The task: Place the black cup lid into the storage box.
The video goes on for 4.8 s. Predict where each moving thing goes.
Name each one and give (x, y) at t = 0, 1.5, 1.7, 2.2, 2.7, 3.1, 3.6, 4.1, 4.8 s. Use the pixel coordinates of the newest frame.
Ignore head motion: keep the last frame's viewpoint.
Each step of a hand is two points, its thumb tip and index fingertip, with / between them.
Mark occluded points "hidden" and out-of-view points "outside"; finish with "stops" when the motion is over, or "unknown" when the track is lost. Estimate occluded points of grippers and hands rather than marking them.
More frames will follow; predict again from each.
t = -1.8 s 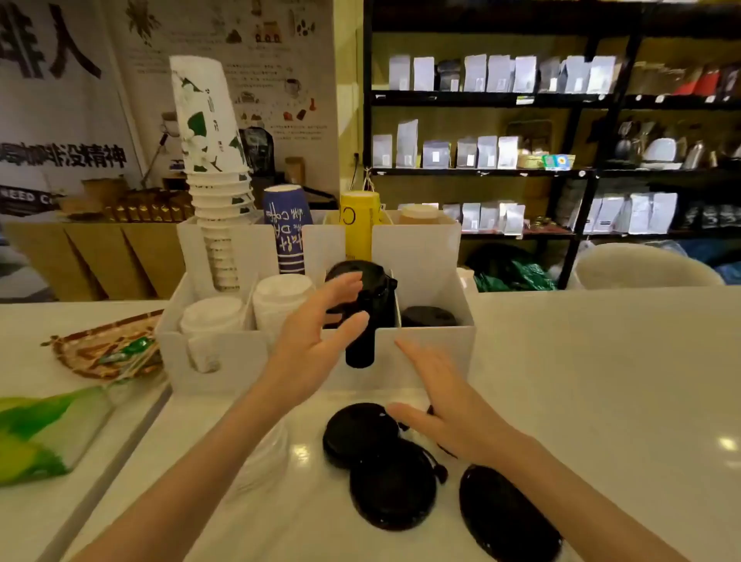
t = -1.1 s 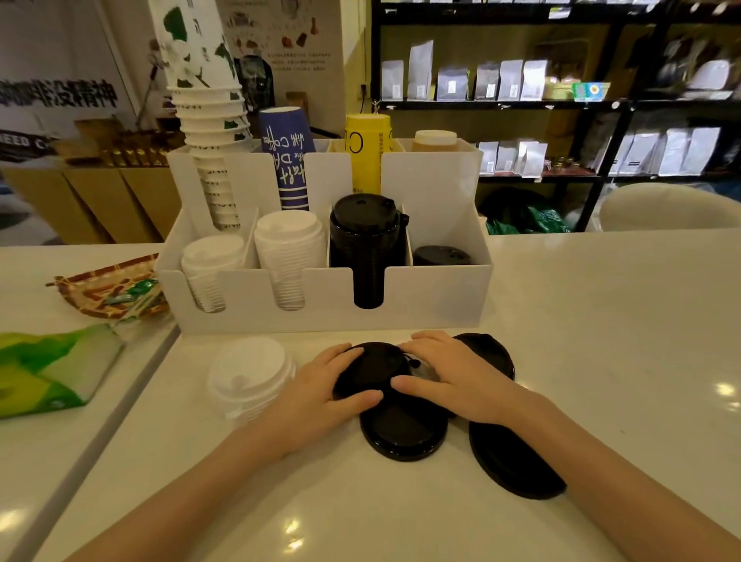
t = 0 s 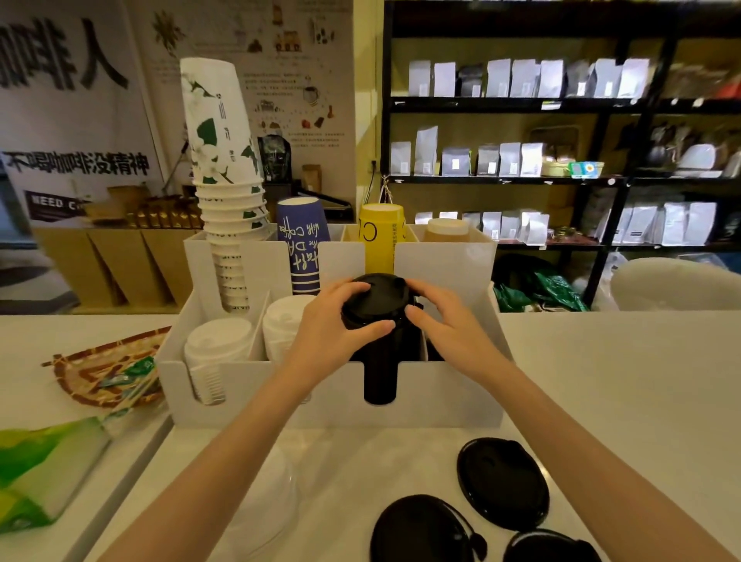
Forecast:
black cup lid: (502, 482) (502, 482) (508, 486) (518, 415) (408, 281) (381, 290) (382, 294) stops
left hand: (393, 319)/(374, 279) (504, 455)/(492, 390) (509, 517)/(504, 446) (518, 446)/(501, 370) (380, 294)/(374, 255) (382, 309)/(374, 276) (389, 316)/(377, 274) (390, 325)/(383, 280) outside/(432, 502)
right hand: (407, 303)/(400, 273) (528, 475)/(519, 435) (534, 474)/(519, 436) (549, 388)/(524, 366) (443, 296)/(427, 264) (408, 329)/(412, 288) (402, 346)/(408, 299) outside/(436, 468) outside/(435, 503)

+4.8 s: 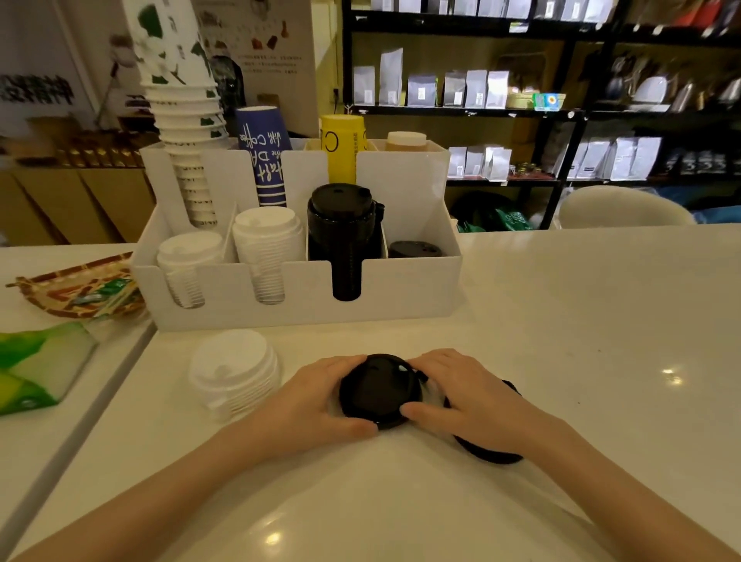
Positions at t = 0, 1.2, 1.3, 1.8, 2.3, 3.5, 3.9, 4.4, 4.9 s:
black cup lid: (380, 390) (342, 192) (342, 194) (343, 193) (349, 192) (349, 192) hidden hidden hidden
black cup lid: (489, 435) (489, 435) (489, 435) (489, 435) (489, 435) (444, 325) (383, 207) (346, 185) (342, 191)
left hand: (384, 426)/(390, 356) (342, 217)/(331, 175) (338, 217)/(330, 177) (343, 218)/(333, 180) (352, 222)/(346, 189) (445, 358)/(431, 291) (375, 223)/(367, 168) (335, 202)/(331, 168) (348, 216)/(332, 175)
right hand: (397, 402)/(393, 361) (357, 206)/(366, 178) (355, 204)/(363, 177) (353, 209)/(360, 181) (449, 316)/(451, 269) (485, 297)/(462, 292) (423, 202)/(405, 187) (381, 183)/(366, 164) (370, 216)/(371, 187)

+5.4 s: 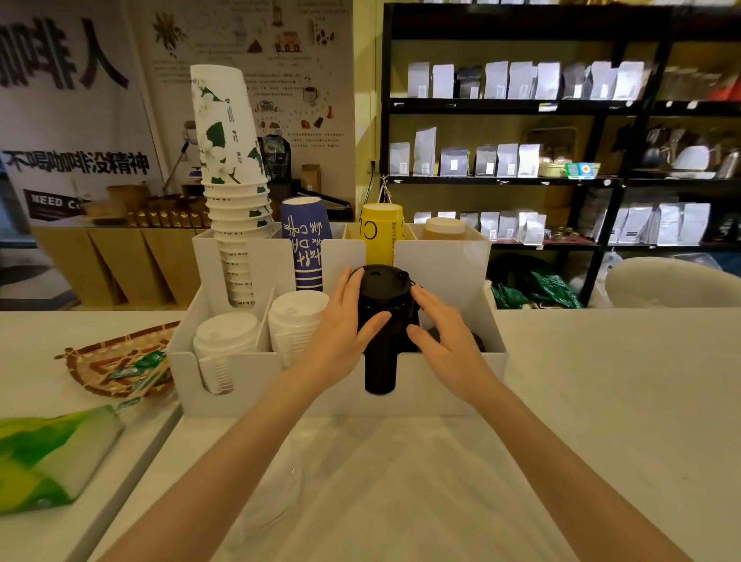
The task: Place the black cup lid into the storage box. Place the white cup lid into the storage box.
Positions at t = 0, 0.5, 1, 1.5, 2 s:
stack of white cup lids: (269, 489) (269, 489) (259, 481) (216, 397) (213, 311)
left hand: (386, 308)/(364, 263) (300, 350)/(297, 316) (280, 539)/(232, 429) (232, 441)/(198, 360) (221, 332)/(195, 290)
right hand: (408, 321)/(409, 282) (320, 415)/(311, 378) (277, 463)/(268, 431) (247, 378)/(247, 358) (240, 292)/(237, 283)

